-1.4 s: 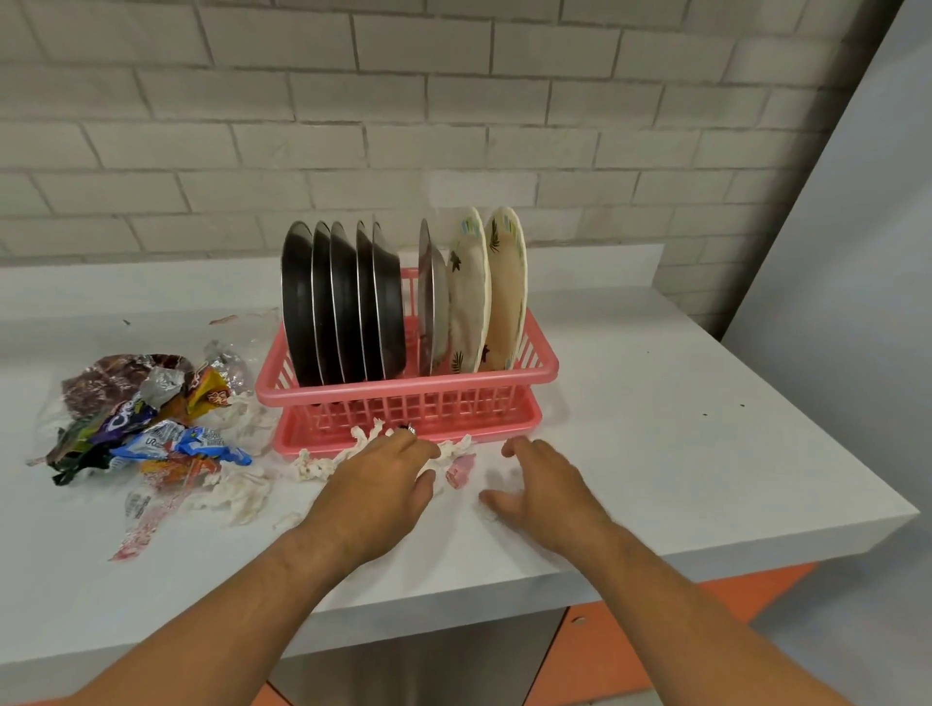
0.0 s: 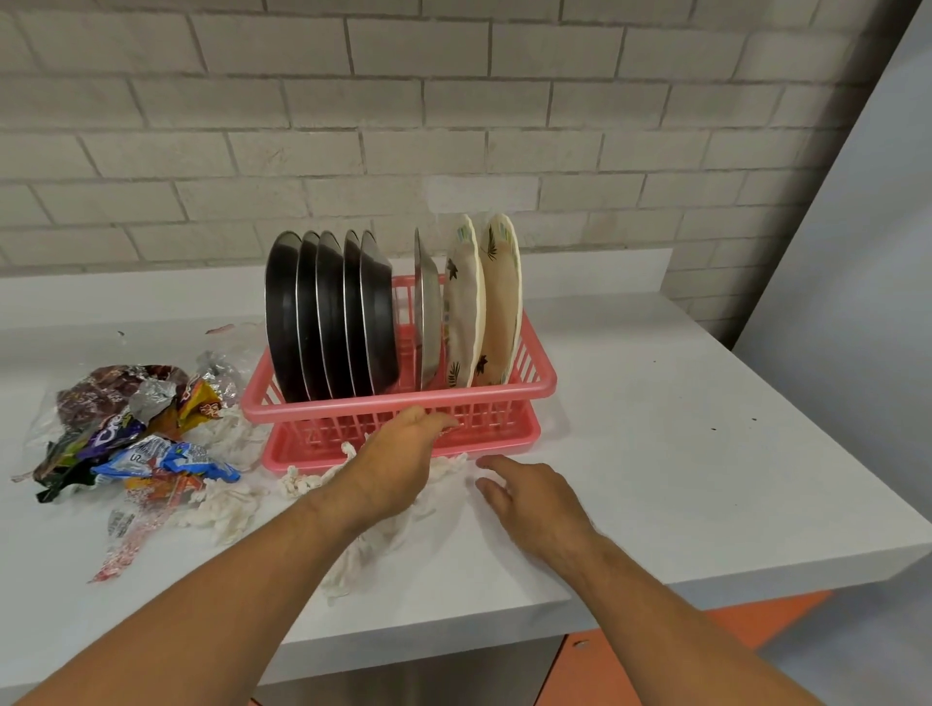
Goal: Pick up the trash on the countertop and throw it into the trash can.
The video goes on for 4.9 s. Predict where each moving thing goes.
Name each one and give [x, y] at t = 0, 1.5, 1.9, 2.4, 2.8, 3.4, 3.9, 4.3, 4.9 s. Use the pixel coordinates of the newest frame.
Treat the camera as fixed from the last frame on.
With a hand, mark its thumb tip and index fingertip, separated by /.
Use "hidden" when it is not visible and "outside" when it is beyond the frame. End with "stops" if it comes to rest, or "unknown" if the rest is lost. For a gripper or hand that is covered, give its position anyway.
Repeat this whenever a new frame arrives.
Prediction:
small white tissue wad: [453, 467] hidden hidden hidden hidden [367, 623] outside outside hidden
left hand: [421, 439]/[457, 411] [386, 462]/[395, 458] [391, 449]/[410, 459] [352, 455]/[316, 469] [302, 480]/[257, 509] [257, 642]/outside outside outside outside
right hand: [480, 475]/[475, 457] [470, 479]/[489, 498] [486, 494]/[490, 475] [466, 514]/[462, 506] [297, 559]/[368, 550] [361, 622]/[360, 649] outside outside outside

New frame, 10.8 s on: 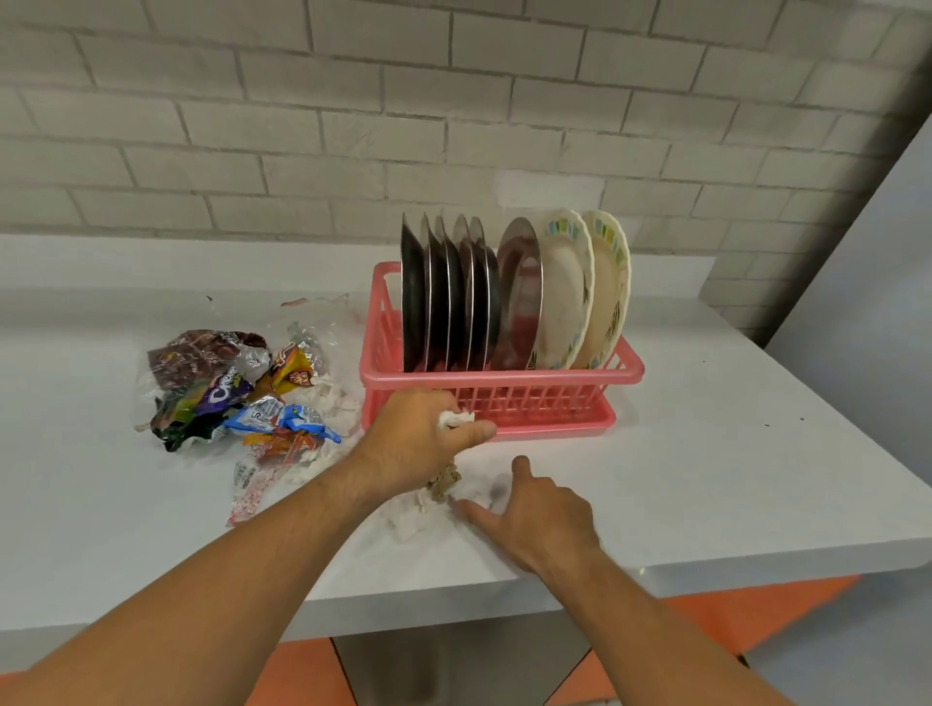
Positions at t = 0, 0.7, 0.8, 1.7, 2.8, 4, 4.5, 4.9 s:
translucent white scrap: [484, 495] [510, 515] [516, 532] hidden hidden hidden hidden hidden
white tissue ball: [415, 517] [415, 517] [415, 517] [415, 517] [415, 517] [415, 517] [393, 523] [500, 514]
left hand: [494, 419]/[464, 433] [431, 452]/[384, 502] [420, 457]/[383, 527] outside outside [329, 588]/[349, 566] [342, 468]/[360, 459] [442, 488]/[456, 462]
right hand: [456, 498]/[508, 466] [517, 505]/[504, 494] [517, 517]/[510, 504] outside outside [416, 594]/[429, 564] [402, 521]/[402, 498] [514, 516]/[495, 492]

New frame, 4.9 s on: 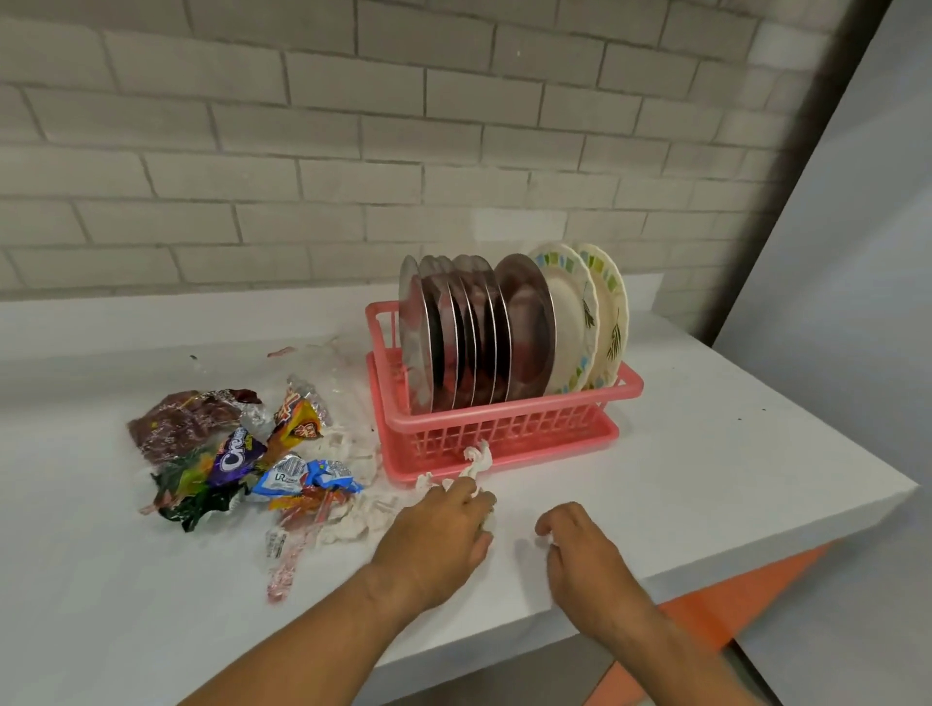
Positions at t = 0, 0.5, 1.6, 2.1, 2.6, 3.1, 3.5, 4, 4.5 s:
white tissue ball: [545, 540] [546, 497] hidden hidden hidden hidden hidden hidden hidden
twisted white tissue strip: [475, 461] [475, 461] [472, 497] hidden hidden hidden hidden hidden hidden
small white tissue scrap: [425, 483] [425, 483] [425, 483] [426, 488] [458, 541] [520, 625] outside outside outside
left hand: [491, 524]/[496, 495] [510, 572]/[522, 555] [435, 546]/[445, 532] [420, 557]/[402, 561] [396, 546]/[372, 572] [417, 608]/[431, 598] outside outside outside
right hand: [557, 540]/[533, 519] [512, 493]/[517, 483] [453, 494]/[460, 492] [414, 488]/[433, 491] [446, 541]/[454, 526] [492, 605]/[511, 642] outside outside outside

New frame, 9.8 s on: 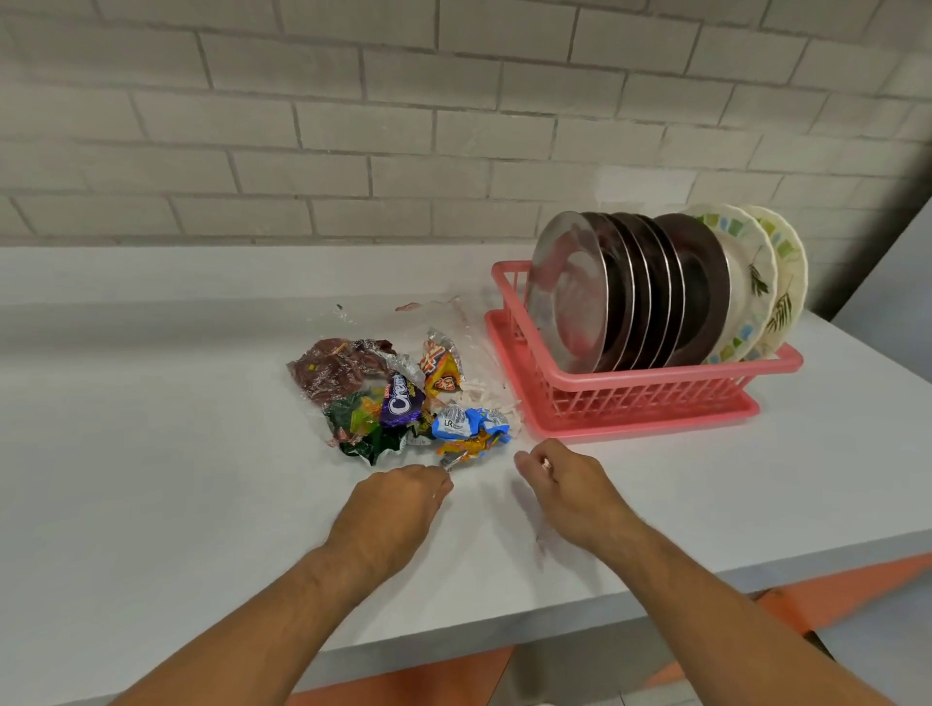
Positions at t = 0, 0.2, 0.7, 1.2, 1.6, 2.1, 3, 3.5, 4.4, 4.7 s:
crumpled white tissue: [546, 464] hidden hidden hidden hidden outside hidden hidden hidden hidden
clear wrapper with red print: [540, 530] [548, 513] hidden hidden hidden hidden outside hidden hidden hidden
blue and white snack wrapper: [467, 425] [467, 425] [467, 425] [467, 425] [467, 425] [467, 425] [467, 425] [467, 425] [467, 483] [503, 508]
left hand: [444, 475]/[445, 476] [462, 470]/[465, 467] [571, 552]/[544, 568] outside outside outside outside [686, 685]/[668, 671] [433, 403]/[441, 403] [481, 417]/[486, 415]
right hand: [517, 461]/[528, 465] [541, 511]/[545, 501] [636, 515]/[656, 558] outside outside outside outside [745, 640]/[706, 587] [468, 490]/[457, 437] [475, 536]/[479, 469]

